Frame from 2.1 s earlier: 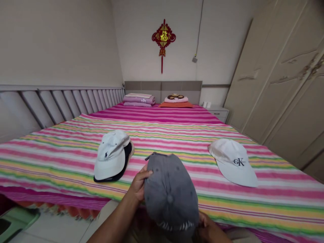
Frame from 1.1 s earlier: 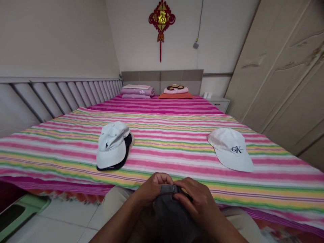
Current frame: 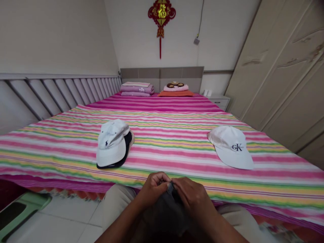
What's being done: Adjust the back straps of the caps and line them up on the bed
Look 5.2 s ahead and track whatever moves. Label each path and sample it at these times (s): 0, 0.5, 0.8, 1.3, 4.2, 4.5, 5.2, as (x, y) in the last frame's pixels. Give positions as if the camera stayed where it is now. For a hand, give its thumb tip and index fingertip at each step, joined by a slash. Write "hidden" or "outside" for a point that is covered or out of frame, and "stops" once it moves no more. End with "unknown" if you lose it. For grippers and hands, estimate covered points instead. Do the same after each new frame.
gray baseball cap: (168, 213) (170, 212) (173, 210) (166, 205) (111, 143) stops
white CK baseball cap: (230, 146) (230, 146) (230, 146) (230, 146) (187, 166) (183, 191) (183, 208)
left hand: (172, 184)/(169, 184) (170, 182)/(168, 184) (168, 182)/(167, 183) (159, 174)/(160, 173) (160, 144)/(161, 139) (167, 163)/(170, 159) (166, 169)/(168, 175)
right hand: (177, 187)/(169, 183) (177, 180)/(176, 178) (180, 174)/(178, 180) (176, 197)/(176, 194) (198, 195)/(193, 190) (203, 185)/(206, 190) (203, 157)/(204, 167)

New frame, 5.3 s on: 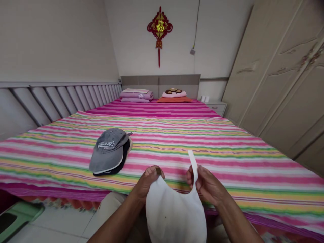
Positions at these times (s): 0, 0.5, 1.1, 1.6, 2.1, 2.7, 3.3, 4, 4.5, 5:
white CK baseball cap: (176, 215) (171, 204) (152, 172) (108, 144) stops
left hand: (159, 173)/(161, 178) (149, 181)/(154, 180) (132, 171)/(134, 168) (94, 149)/(95, 146) (89, 159)/(92, 160) (109, 168)/(103, 161) (103, 172)/(102, 161) (111, 175)/(110, 167) unknown
right hand: (197, 167)/(191, 173) (191, 178)/(192, 179) (193, 164)/(188, 162) (191, 176)/(187, 172) (190, 176)/(187, 173) (190, 176)/(187, 174) (190, 177)/(188, 175) (184, 178)/(183, 179) (182, 181)/(181, 183) unknown

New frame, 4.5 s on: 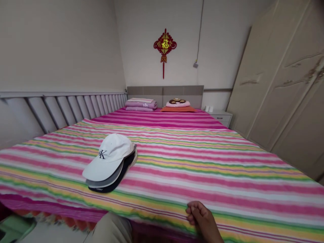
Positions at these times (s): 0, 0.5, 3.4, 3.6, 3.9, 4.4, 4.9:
white CK baseball cap: (109, 156) (109, 156) (114, 140) (141, 149) (178, 190) (185, 203) (180, 218)

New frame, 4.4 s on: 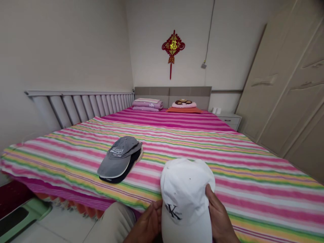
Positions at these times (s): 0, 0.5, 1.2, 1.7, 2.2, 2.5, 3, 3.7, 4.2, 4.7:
white CK baseball cap: (187, 198) (182, 210) (173, 234) (172, 239) (171, 242) outside outside outside stops
left hand: (156, 201)/(167, 200) (157, 186)/(161, 184) (162, 198)/(161, 196) (166, 200)/(165, 200) (165, 200)/(166, 201) (167, 202)/(168, 201) (170, 203)/(170, 204) (177, 208)/(174, 208) (176, 206)/(174, 207) (178, 207)/(175, 208)
right hand: (205, 185)/(190, 182) (210, 214)/(199, 202) (207, 212)/(202, 216) (199, 198)/(196, 207) (186, 205)/(194, 215) (186, 205)/(193, 216) (185, 210)/(186, 220) (186, 212)/(186, 221) (188, 213)/(188, 222) (185, 211)/(187, 220)

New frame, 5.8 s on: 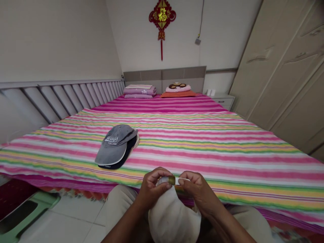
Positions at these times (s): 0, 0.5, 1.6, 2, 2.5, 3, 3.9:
left hand: (171, 184)/(171, 177) (170, 184)/(168, 177) (170, 182)/(168, 176) (170, 183)/(168, 176) (169, 176)/(171, 175) (167, 175)/(167, 177) (165, 173)/(163, 175)
right hand: (178, 178)/(182, 185) (177, 179)/(181, 185) (175, 179)/(178, 185) (175, 179)/(179, 186) (175, 178)/(178, 182) (178, 169)/(181, 184) (180, 168)/(179, 182)

